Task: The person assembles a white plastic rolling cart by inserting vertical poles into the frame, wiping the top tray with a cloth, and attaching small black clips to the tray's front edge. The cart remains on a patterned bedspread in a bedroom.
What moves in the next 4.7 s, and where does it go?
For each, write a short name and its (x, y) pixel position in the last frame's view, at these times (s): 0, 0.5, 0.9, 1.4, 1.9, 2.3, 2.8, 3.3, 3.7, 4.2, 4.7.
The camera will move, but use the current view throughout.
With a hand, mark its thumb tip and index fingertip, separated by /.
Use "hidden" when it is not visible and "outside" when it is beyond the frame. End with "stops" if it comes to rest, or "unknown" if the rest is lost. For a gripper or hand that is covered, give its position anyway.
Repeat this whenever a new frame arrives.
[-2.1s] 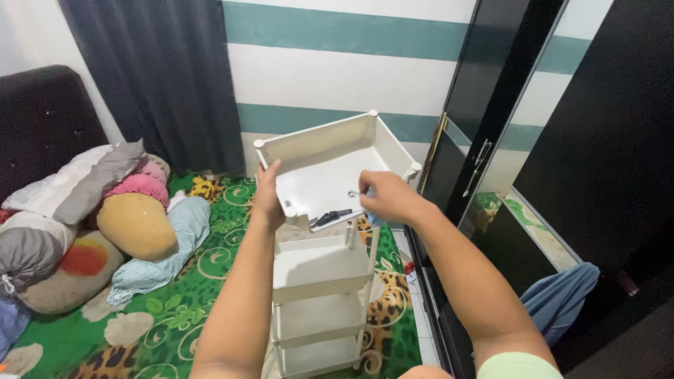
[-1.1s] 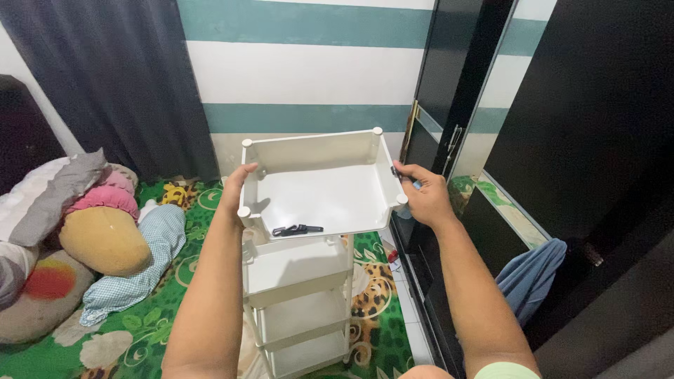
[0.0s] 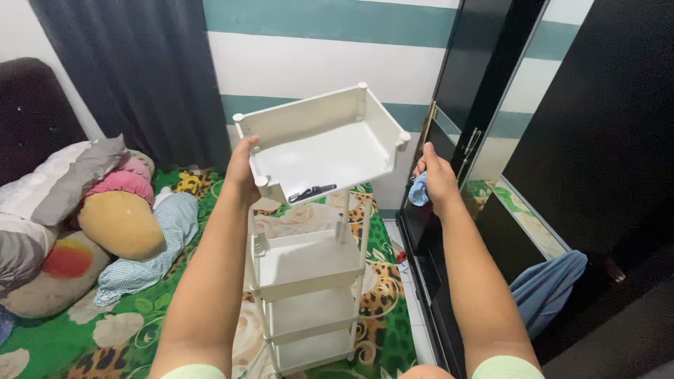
white plastic tray: (318, 147) (291, 114) (297, 121) (304, 136) (311, 157) (309, 163) (307, 180) (307, 188) (306, 191) (304, 190) (300, 194)
light blue and dark cloth: (419, 191) (340, 221) (326, 204) (388, 165) (395, 164) (390, 183) (384, 184) (382, 194) (383, 197) (380, 198) (384, 205)
left hand: (254, 138)/(276, 140) (268, 141)/(241, 155) (299, 157)/(261, 177) (204, 125)/(196, 128) (231, 144)/(249, 152) (234, 151)/(250, 159) (237, 171)/(248, 186) (237, 176)/(251, 194) (235, 194)/(235, 213) (238, 197)/(239, 212) (247, 180)/(231, 172)
right hand: (426, 147)/(420, 171) (324, 171)/(323, 184) (324, 157)/(320, 162) (386, 118)/(369, 129) (377, 111)/(364, 128) (369, 146)/(364, 154) (362, 155)/(361, 159) (358, 168)/(356, 174) (359, 171)/(356, 172) (358, 174)/(353, 175) (359, 181)/(365, 190)

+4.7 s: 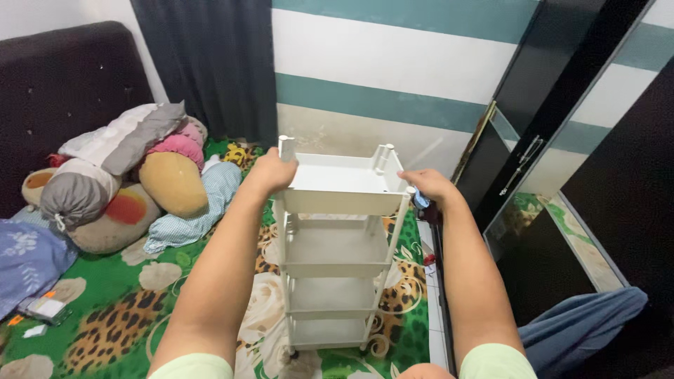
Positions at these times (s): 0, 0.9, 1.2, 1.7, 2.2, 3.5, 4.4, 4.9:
white plastic tray: (341, 180) (337, 176) (339, 178) (338, 177) (340, 184) (364, 154) (355, 165) (365, 163)
white tiered rolling cart: (333, 276) (333, 276) (333, 276) (333, 276) (332, 284) (349, 259) (353, 272) (358, 263)
light blue and dark cloth: (423, 203) (412, 212) (416, 223) (417, 221) (406, 221) (368, 213) (410, 199) (413, 202)
left hand: (294, 159)/(279, 150) (274, 165)/(273, 151) (276, 164)/(274, 149) (287, 164)/(270, 148) (286, 163)/(284, 152) (342, 177)/(319, 183) (326, 178)/(339, 185) (357, 192)/(365, 205)
right hand: (401, 175)/(406, 186) (392, 209)/(409, 168) (398, 210)/(404, 169) (398, 205)/(402, 175) (414, 180)/(409, 181) (368, 178)/(393, 172) (410, 161)/(402, 167) (419, 167)/(433, 170)

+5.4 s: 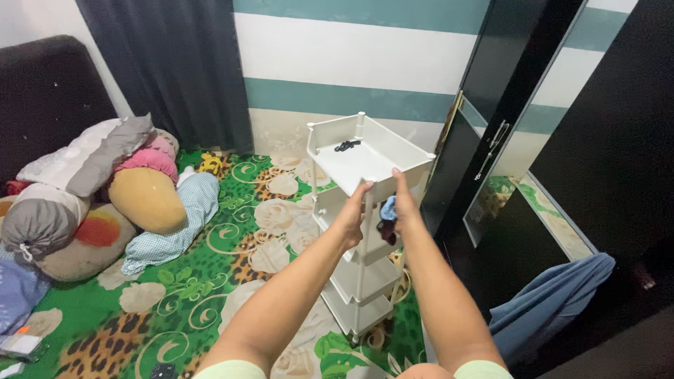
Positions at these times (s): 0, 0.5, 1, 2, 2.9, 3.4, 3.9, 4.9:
white plastic tray: (366, 157) (379, 160) (367, 159) (378, 170) (381, 183) (387, 187) (382, 188) (371, 186)
light blue and dark cloth: (389, 215) (424, 216) (427, 197) (348, 206) (356, 195) (368, 189) (368, 197) hidden
left hand: (369, 185)/(374, 190) (304, 140)/(309, 146) (295, 143)/(301, 154) (320, 193)/(318, 183) (321, 146)/(327, 152) (320, 164)/(325, 161) (332, 150)/(315, 144) (326, 165)/(311, 140)
right hand: (397, 170)/(383, 177) (422, 171)/(408, 179) (424, 157)/(408, 173) (329, 182)/(316, 161) (339, 164)/(331, 153) (354, 155)/(351, 149) (352, 169)/(349, 148) (409, 160)/(420, 155)

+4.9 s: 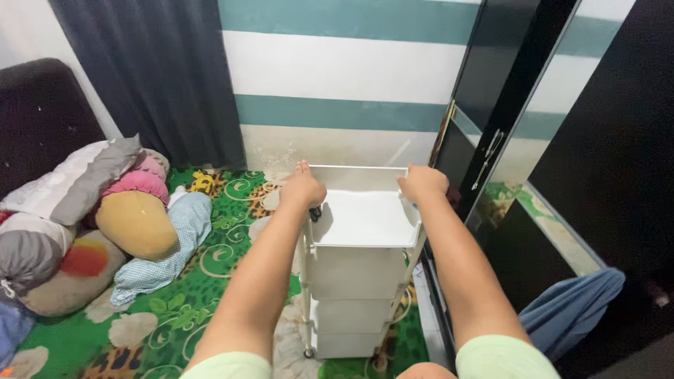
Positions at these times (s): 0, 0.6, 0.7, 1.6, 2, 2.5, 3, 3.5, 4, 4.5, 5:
light blue and dark cloth: hidden hidden hidden (356, 208) (355, 208) (339, 207) (340, 219) (345, 218) (350, 220) (338, 216) (331, 199)
small black clip: hidden hidden hidden (338, 179) (331, 179) (310, 176) (288, 179) (293, 188) (302, 191) (304, 195) hidden
small black clip: hidden hidden hidden hidden hidden hidden hidden hidden hidden (318, 198) (317, 165)
left hand: (314, 184)/(299, 159) (323, 183)/(300, 163) (324, 183)/(299, 163) (334, 177)/(334, 179) (325, 184)/(332, 175) (308, 183)/(309, 176) (287, 184)/(290, 174) (290, 191)/(297, 178) (298, 195)/(302, 189) (295, 193)/(299, 190) (314, 171)/(311, 166)
right hand: (399, 177)/(411, 172) (407, 188)/(419, 191) (406, 186)/(418, 194) (339, 182)/(346, 177) (337, 182)/(333, 175) (320, 180)/(322, 183) (322, 197)/(325, 198) (329, 196)/(331, 198) (331, 201)/(333, 201) (325, 202)/(327, 198) (322, 175)/(329, 169)

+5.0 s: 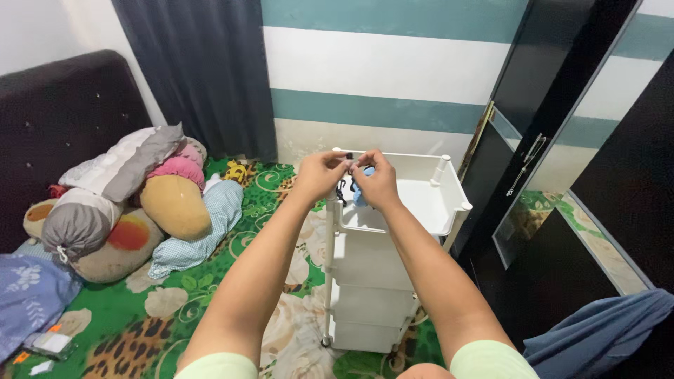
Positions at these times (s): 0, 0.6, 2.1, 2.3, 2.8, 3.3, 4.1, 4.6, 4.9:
light blue and dark cloth: (360, 192) (363, 203) (362, 215) (363, 197) (363, 197) (361, 209) (361, 213) stops
small black clip: (349, 157) (333, 173) (338, 184) stops
small black clip: hidden hidden (344, 189) (350, 166) (352, 163) (334, 171) (333, 174) stops
left hand: (346, 163)/(343, 158) (327, 173)/(333, 166) (321, 175)/(331, 168) (334, 164)/(337, 158) (352, 158)/(350, 154) (333, 169)/(335, 163) (331, 170)/(335, 167) (330, 173)/(336, 168) (329, 177)/(336, 173)
right hand: (353, 167)/(360, 161) (351, 177)/(359, 172) (350, 198)/(353, 195) (354, 179)/(358, 176) (351, 176)/(355, 172) (353, 187)/(361, 187) stops

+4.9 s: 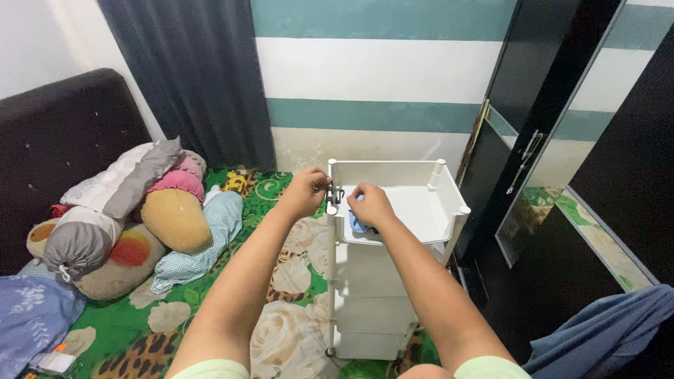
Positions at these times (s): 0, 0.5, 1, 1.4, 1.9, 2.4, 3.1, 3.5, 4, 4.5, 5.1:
light blue and dark cloth: (358, 222) (363, 218) (360, 197) (365, 205) (363, 217) (364, 217) (347, 198) (349, 237) (340, 233) (343, 199) (344, 189)
small black clip: (339, 196) (340, 195) (344, 172) (326, 164) (329, 176) (332, 178) hidden hidden hidden hidden hidden
left hand: (323, 187)/(330, 181) (318, 184)/(326, 180) (340, 180)/(348, 164) (328, 168)/(331, 159) (327, 174)/(331, 168) (329, 176)/(332, 172) (333, 192)/(334, 191) (324, 189)/(325, 188) (320, 191)/(319, 192) (328, 192)/(323, 185) (330, 199)/(323, 176)
right hand: (349, 199)/(356, 199) (342, 205)/(338, 196) (347, 169)/(347, 169) (352, 174)/(352, 176) (347, 187)/(348, 186) (347, 193)/(349, 192) (354, 213)/(347, 195) (336, 229)/(331, 224) (332, 236)/(328, 227) (345, 226)/(335, 212) (356, 203)/(348, 196)

